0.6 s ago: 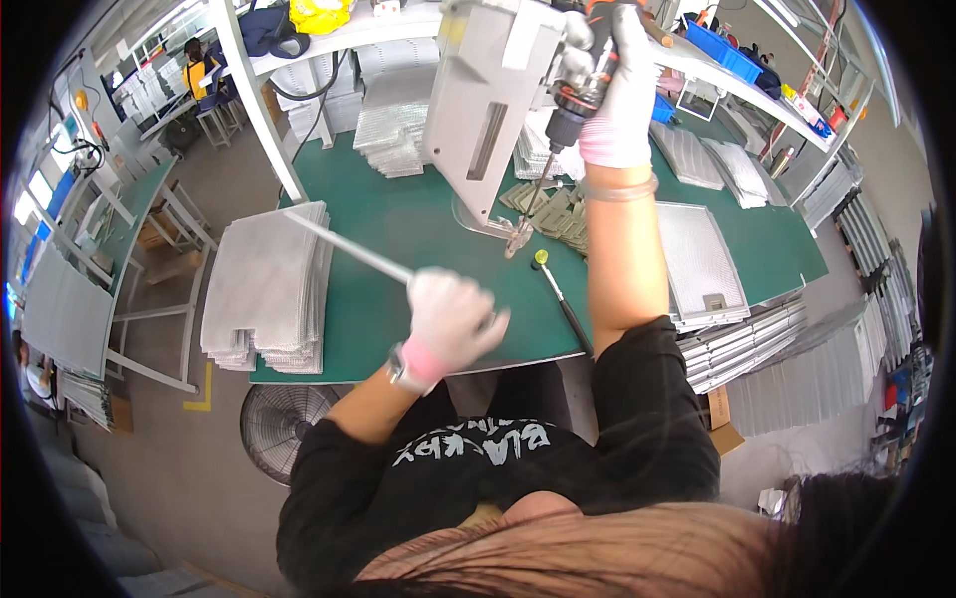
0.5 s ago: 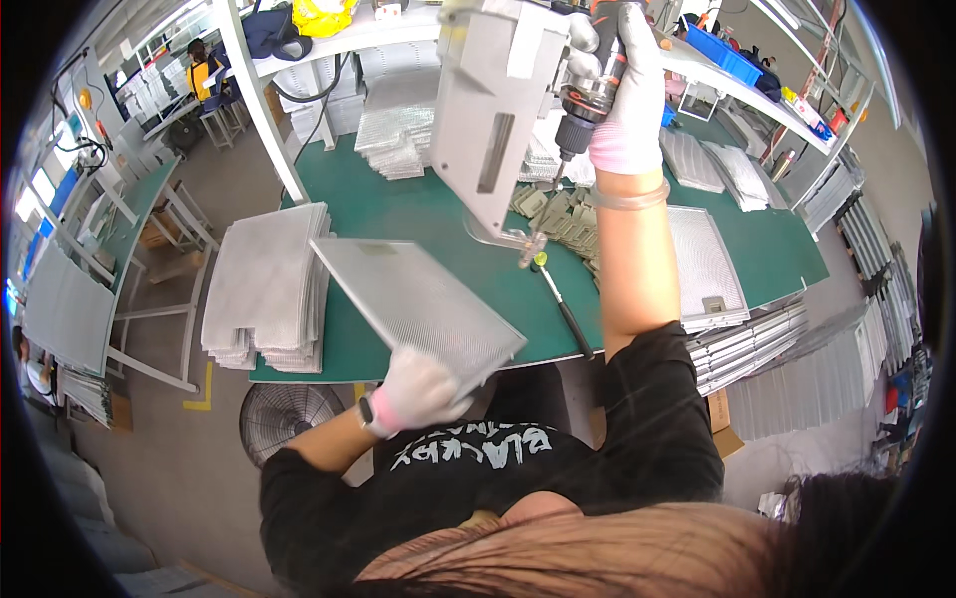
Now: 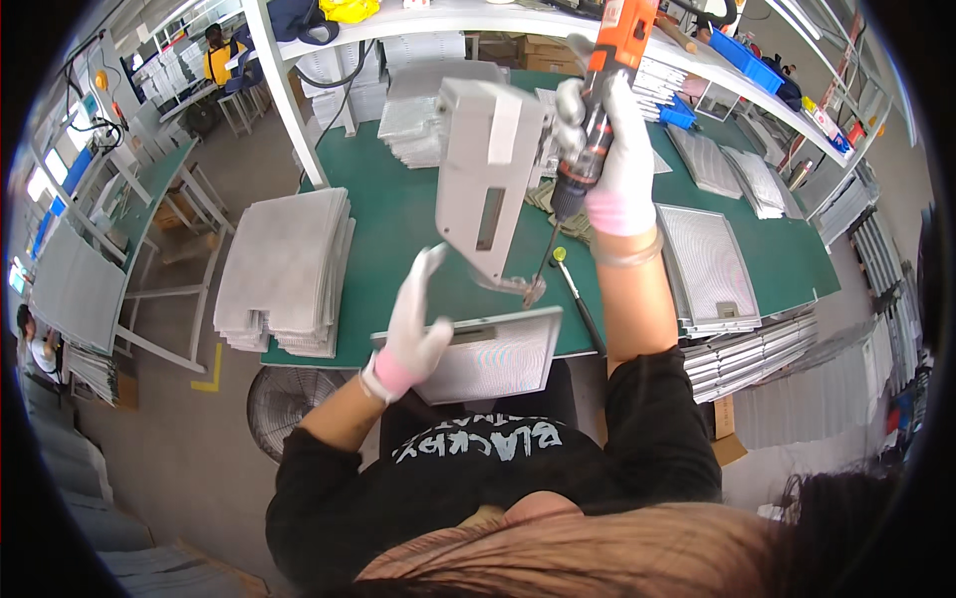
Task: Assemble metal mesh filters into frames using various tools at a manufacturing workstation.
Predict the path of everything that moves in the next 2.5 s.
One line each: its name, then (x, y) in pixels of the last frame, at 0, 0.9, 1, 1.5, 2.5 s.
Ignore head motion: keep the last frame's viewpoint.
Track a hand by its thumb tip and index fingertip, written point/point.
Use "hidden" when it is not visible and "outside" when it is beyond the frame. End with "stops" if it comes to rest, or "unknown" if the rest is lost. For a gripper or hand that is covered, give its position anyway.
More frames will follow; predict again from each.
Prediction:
framed metal mesh filter: (478, 356) (494, 353) (494, 353) (478, 366) (481, 396)
orange electric screwdriver with gray screw feeder: (541, 149) (554, 164) (546, 163) (572, 152) (480, 253)
left hand: (451, 318)/(451, 268) (463, 233)/(497, 201) (467, 248)/(500, 219) (478, 332)/(458, 333) (487, 385)/(487, 365)
right hand: (627, 74)/(579, 44) (624, 127)/(594, 96) (629, 110)/(596, 85) (673, 92)/(626, 57) (540, 228)/(507, 192)

